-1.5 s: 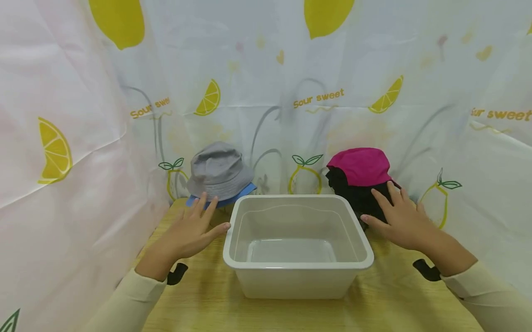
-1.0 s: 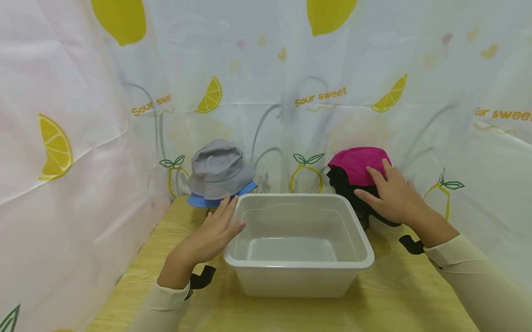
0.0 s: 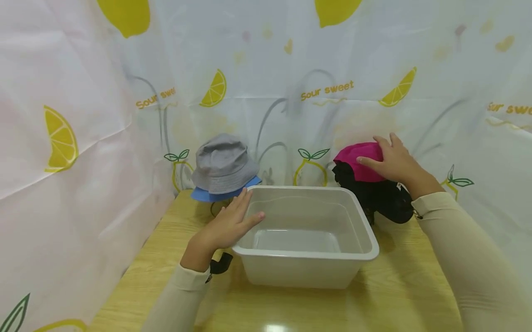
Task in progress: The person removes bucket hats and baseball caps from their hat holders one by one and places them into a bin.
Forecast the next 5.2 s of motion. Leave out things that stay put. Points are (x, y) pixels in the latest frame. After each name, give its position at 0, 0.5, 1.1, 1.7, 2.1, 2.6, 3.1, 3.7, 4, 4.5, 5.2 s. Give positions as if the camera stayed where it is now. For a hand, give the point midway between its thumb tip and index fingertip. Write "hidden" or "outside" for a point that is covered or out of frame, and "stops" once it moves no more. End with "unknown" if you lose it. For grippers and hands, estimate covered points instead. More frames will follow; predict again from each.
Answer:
magenta baseball cap: (358, 160) (362, 161) (363, 161) (364, 158) (369, 150) (372, 134) (376, 125) (365, 122) (355, 126) (343, 135) (328, 150)
right hand: (363, 147) (363, 148) (364, 157) (370, 147) (379, 135) (387, 119) (391, 106) (376, 100) (365, 106) (352, 115) (335, 129)

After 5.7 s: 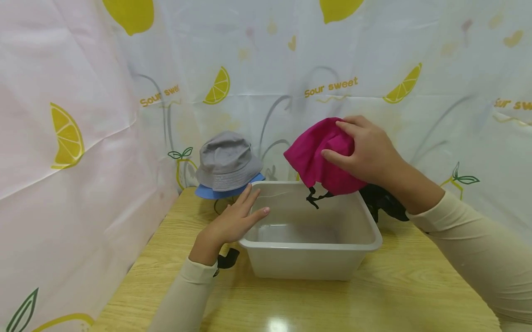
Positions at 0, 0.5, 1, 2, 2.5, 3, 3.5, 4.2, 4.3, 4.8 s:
magenta baseball cap: (322, 156) (316, 171) (312, 184) (312, 195) (309, 205) (303, 214) (298, 219) (293, 226) (292, 228) (291, 230)
right hand: (326, 138) (315, 153) (307, 168) (310, 171) (304, 186) (299, 197) (295, 207) (287, 224) (284, 226) (281, 232)

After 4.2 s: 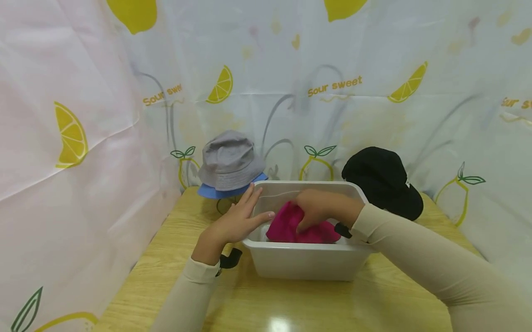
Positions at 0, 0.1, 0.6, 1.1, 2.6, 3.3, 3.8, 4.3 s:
right hand: (290, 224) (287, 226) (284, 231) (286, 238) (286, 226) (292, 186) (336, 151) (376, 156)

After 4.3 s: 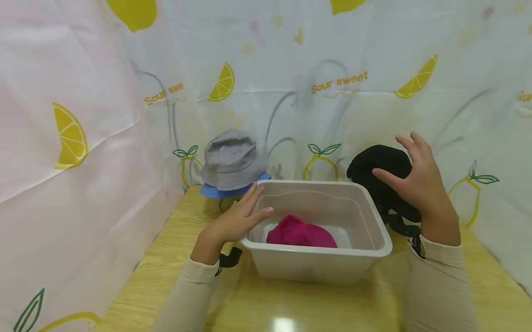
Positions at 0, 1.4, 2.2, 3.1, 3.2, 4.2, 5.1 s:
right hand: (383, 155) (389, 166) (391, 163) (395, 160) (397, 159) (404, 154) (411, 137)

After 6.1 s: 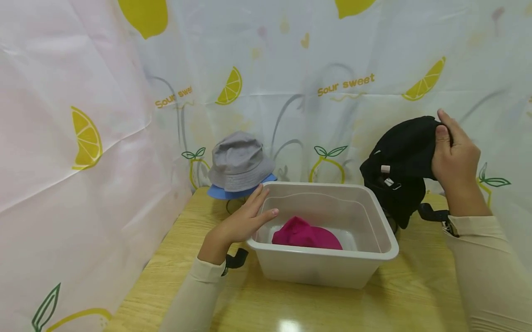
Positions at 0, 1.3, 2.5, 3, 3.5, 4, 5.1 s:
black baseball cap: (406, 149) (406, 134) (376, 142) (363, 146) (353, 155) (344, 163) (320, 186)
right hand: (439, 115) (437, 94) (390, 100) (373, 105) unknown

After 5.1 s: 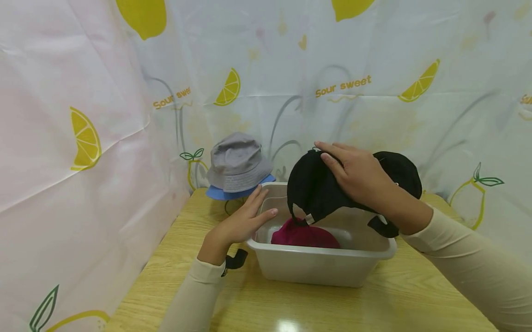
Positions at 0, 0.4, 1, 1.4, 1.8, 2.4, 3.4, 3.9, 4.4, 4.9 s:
black baseball cap: (318, 185) (314, 192) (309, 202) (306, 210) (305, 215) (305, 223) (303, 232) (302, 234) (299, 234) (296, 236)
right hand: (313, 150) (308, 157) (297, 170) (295, 178) (293, 186) (291, 198) (283, 220) (293, 230) (285, 233) (284, 239)

